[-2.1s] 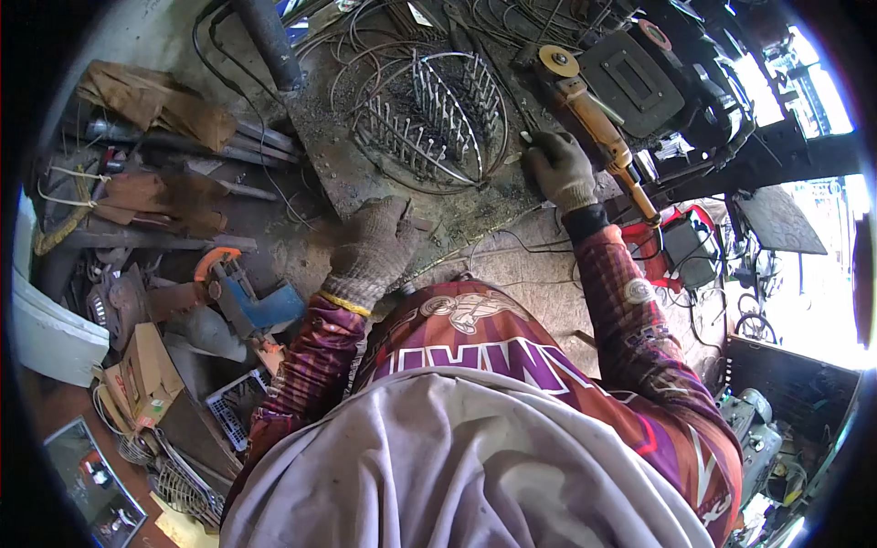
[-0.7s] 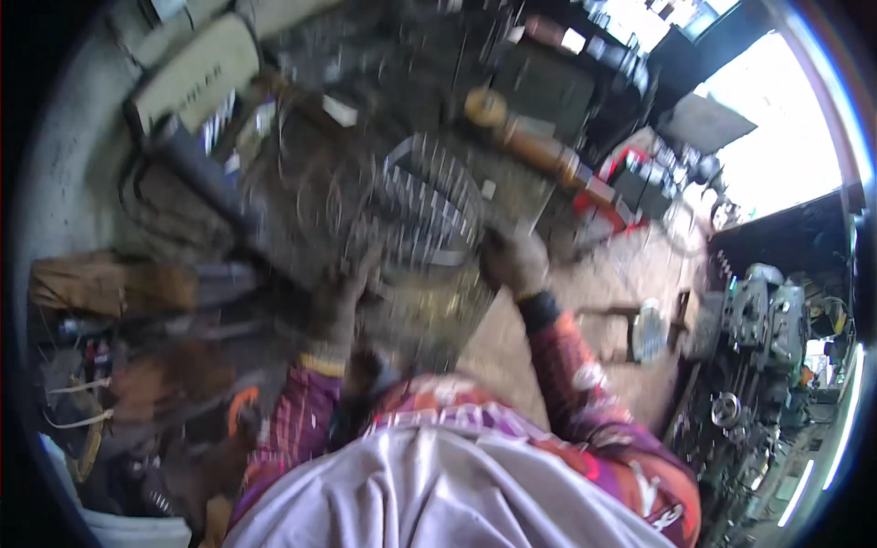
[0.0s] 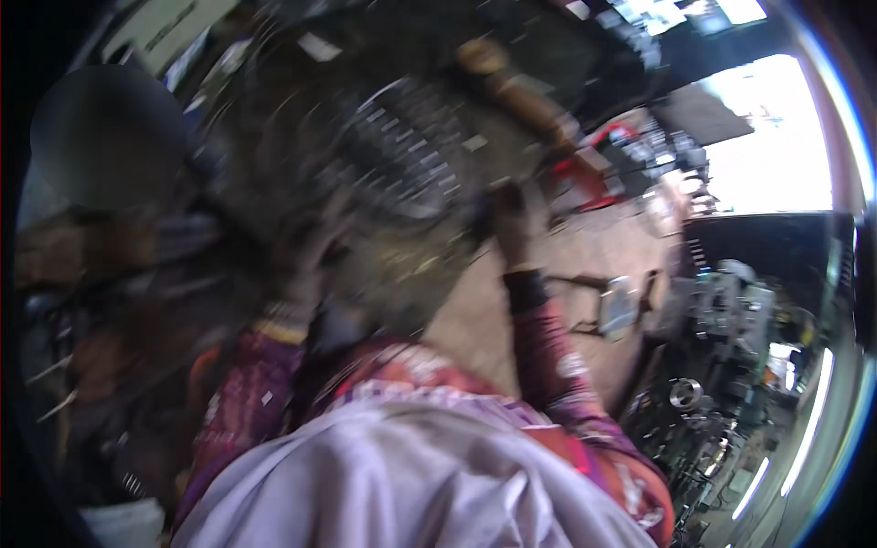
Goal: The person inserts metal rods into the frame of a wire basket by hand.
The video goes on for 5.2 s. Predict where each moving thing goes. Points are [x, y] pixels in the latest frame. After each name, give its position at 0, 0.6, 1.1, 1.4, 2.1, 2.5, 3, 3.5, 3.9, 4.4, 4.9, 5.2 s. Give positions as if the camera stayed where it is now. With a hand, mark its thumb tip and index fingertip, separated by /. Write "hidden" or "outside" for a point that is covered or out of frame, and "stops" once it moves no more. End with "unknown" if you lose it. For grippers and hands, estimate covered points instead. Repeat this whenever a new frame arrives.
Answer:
T-shaped metal gauge (flat tab on a short rod): hidden [326, 215] [329, 210] [331, 211] [331, 206] [331, 210] [338, 230] [340, 217] [341, 216] [354, 235] [354, 222] [350, 220]
small white chalk piece: hidden [407, 236] [350, 201] [342, 194] [336, 190] [352, 207] [370, 226] [357, 205] [349, 197] [357, 203] [365, 209] [380, 217]
left hand: [330, 238]/[328, 226] [316, 219]/[320, 209] [319, 218]/[322, 206] [324, 218]/[325, 206] [327, 213]/[335, 209] [322, 217]/[330, 210] [332, 241]/[335, 237] [334, 225]/[344, 221] [338, 219]/[339, 220] [343, 241]/[346, 241] [348, 229]/[359, 228] [344, 225]/[358, 226]
right hand: [484, 191]/[487, 183] [401, 254]/[413, 234] [348, 215]/[359, 206] [340, 211]/[349, 201] [323, 209]/[332, 205] [338, 230]/[346, 233] [370, 246]/[376, 232] [355, 225]/[364, 210] [347, 213]/[355, 199] [370, 245]/[379, 238] [362, 227]/[371, 216] [359, 221]/[364, 207]

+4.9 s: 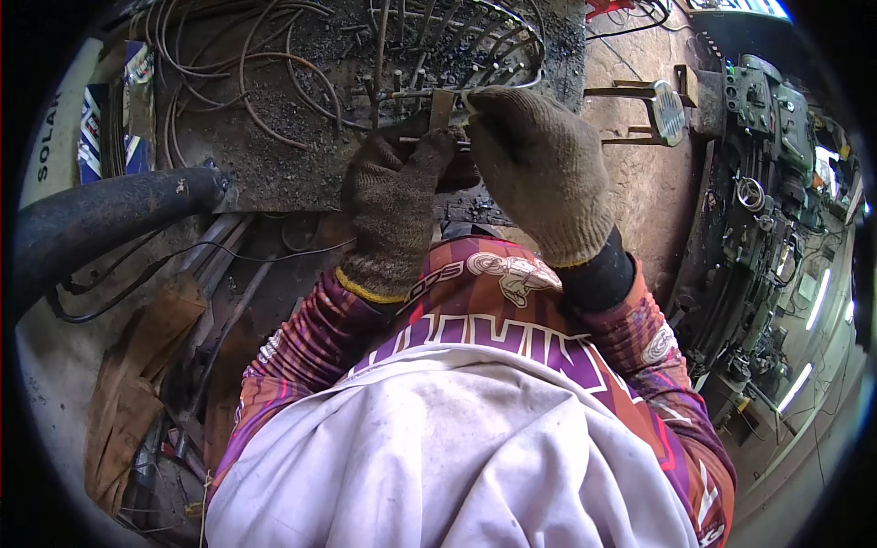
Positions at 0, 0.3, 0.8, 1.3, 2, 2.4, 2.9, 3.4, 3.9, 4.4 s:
T-shaped metal gauge (flat tab on a short rod): [440, 121] [437, 120] [462, 124] [454, 119] [454, 120] [473, 121] [469, 118] [471, 117] [486, 120] [484, 114]
small white chalk piece: [467, 100] [490, 103] [523, 109] [487, 91] [508, 94] [520, 96] [505, 91] [519, 93] [532, 95] [513, 86]
left hand: [441, 133]/[447, 124] [438, 130]/[448, 123] [464, 142]/[464, 149] [461, 137]/[456, 127] [458, 130]/[458, 130] [477, 137]/[463, 127] [479, 138]/[462, 125] [473, 126]/[460, 121] [490, 137]/[473, 130] [496, 130]/[477, 120]
right hand: [476, 125]/[479, 106] [463, 118]/[459, 98] [528, 131]/[527, 114] [501, 120]/[497, 99] [500, 137]/[494, 120] [539, 119]/[534, 99] [522, 112]/[514, 92] [504, 116]/[497, 101] [549, 114]/[542, 95] [529, 108]/[524, 88]

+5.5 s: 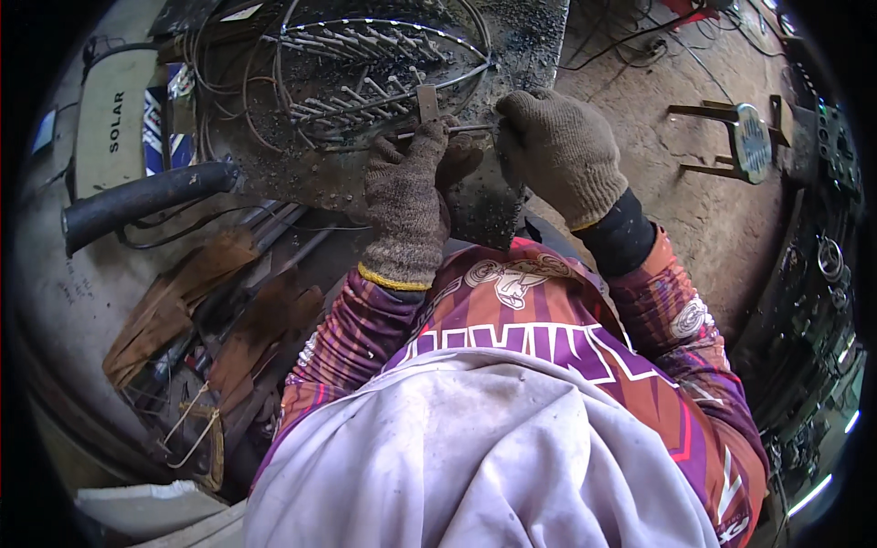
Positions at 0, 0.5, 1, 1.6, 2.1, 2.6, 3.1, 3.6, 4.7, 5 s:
T-shaped metal gauge (flat tab on a short rod): [430, 114] [420, 119] [416, 118] [452, 115] [446, 110] [446, 108] [465, 107] [471, 102] [447, 180] [438, 188]
small white chalk piece: hidden hidden hidden [474, 83] [458, 80] [471, 76] [482, 72] [463, 79] outside [468, 11]
left hand: [432, 122]/[429, 123] [426, 129]/[424, 129] [437, 157]/[423, 102] [453, 123]/[451, 125] [444, 118]/[447, 119] [458, 147]/[440, 105] [457, 123]/[459, 122] [462, 107]/[449, 119] [433, 182]/[407, 141] [432, 189]/[398, 152]
right hand: [505, 126]/[507, 109] [470, 98]/[466, 86] [431, 105]/[444, 104] [496, 96]/[491, 84] [475, 94]/[469, 80] [459, 101]/[462, 91] [501, 86]/[495, 73] [474, 89]/[472, 84] outside outside

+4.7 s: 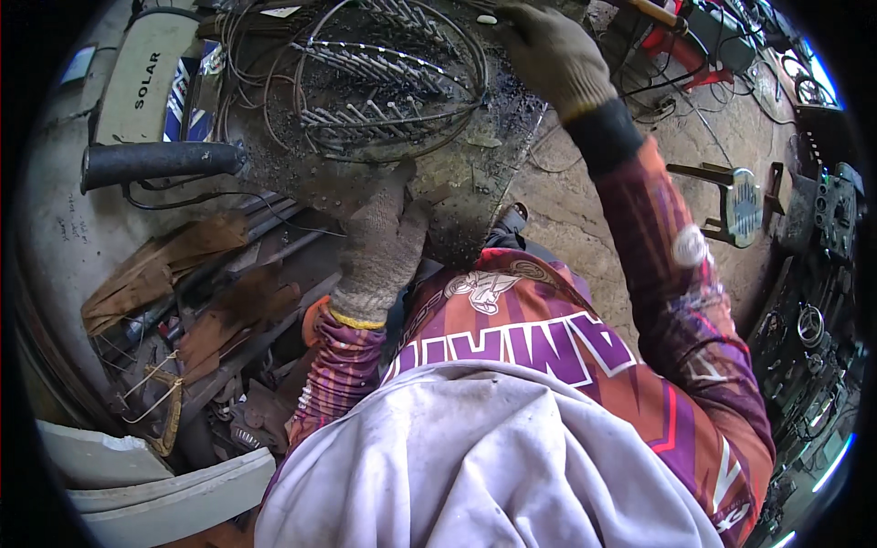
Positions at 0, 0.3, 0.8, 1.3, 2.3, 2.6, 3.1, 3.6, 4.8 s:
small white chalk piece: [486, 19] [481, 51] [471, 108] [462, 112] [470, 111] [471, 110] [336, 124] [340, 119] [345, 121]
left hand: [422, 202]/[406, 161] [420, 208]/[396, 169] [276, 165]/[260, 159] [276, 150]/[261, 145] [273, 149]/[257, 144] [278, 144]/[264, 136] [295, 133]/[290, 118] [308, 140]/[304, 122] [309, 141]/[302, 125]
right hand: [498, 35]/[503, 17] [490, 31]/[497, 20] [477, 114]/[476, 100] [470, 125]/[470, 109] [460, 134]/[457, 118] [476, 122]/[476, 108] [346, 135]/[353, 117] [346, 128]/[355, 114] [352, 131]/[360, 119]

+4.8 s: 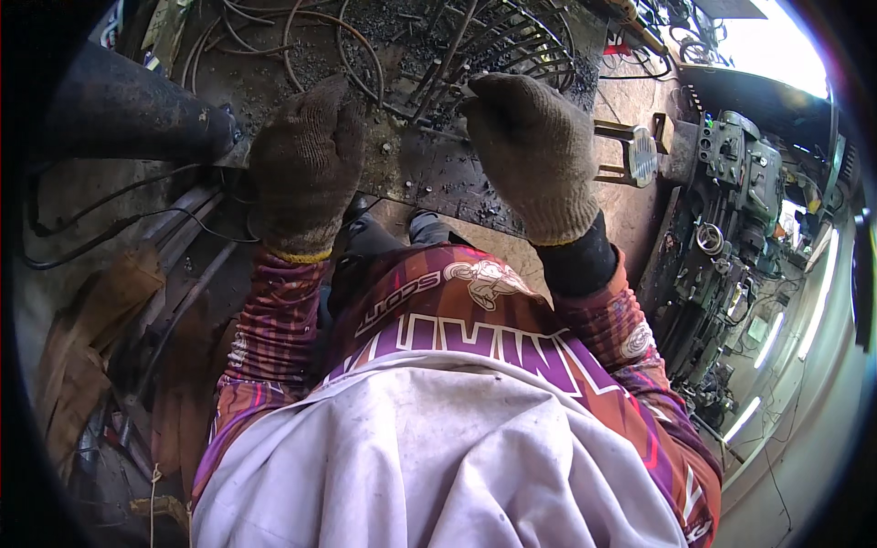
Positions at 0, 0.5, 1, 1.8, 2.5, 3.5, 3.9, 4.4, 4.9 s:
small white chalk piece: [466, 90] [501, 105] [480, 113] [508, 122] [493, 119] [528, 109] stops
right hand: [472, 105]/[477, 93] [502, 120]/[510, 106] [486, 119]/[493, 106] [511, 133]/[514, 119] [501, 126]/[509, 113] [529, 119]/[536, 108] [518, 133]/[521, 117] [517, 142]/[522, 127] [533, 120]/[538, 108]

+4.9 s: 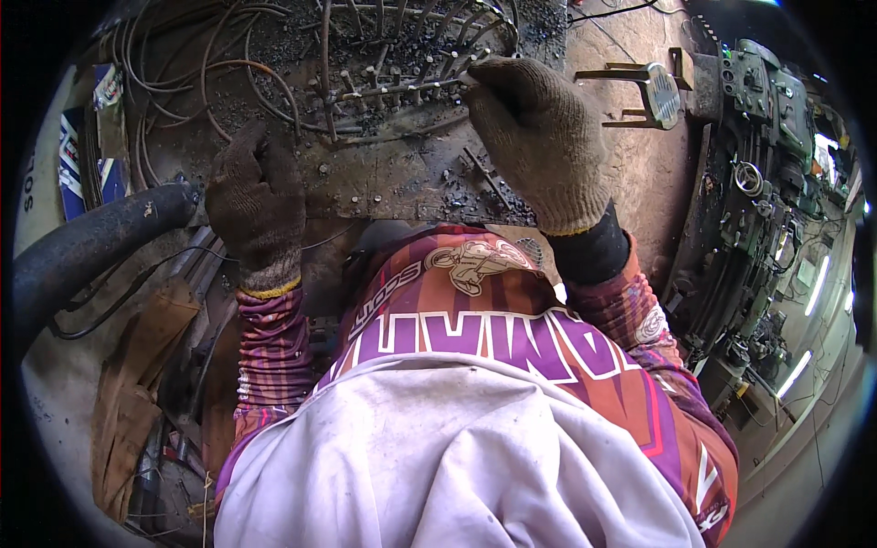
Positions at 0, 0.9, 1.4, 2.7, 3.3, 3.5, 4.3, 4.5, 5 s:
small white chalk piece: [467, 78] [473, 111] [479, 80] [507, 76] [491, 86] [492, 82] [497, 69] [494, 77] [493, 88]
left hand: [271, 141]/[261, 125] [275, 141]/[259, 123] [264, 140]/[251, 124] [260, 144]/[248, 130] stops
right hand: [473, 90]/[478, 74] [481, 117]/[482, 99] [484, 90]/[491, 73] [514, 87]/[515, 73] [499, 94]/[499, 80] [496, 82]/[500, 67] [508, 82]/[504, 70] [504, 88]/[502, 75] [504, 96]/[500, 83]

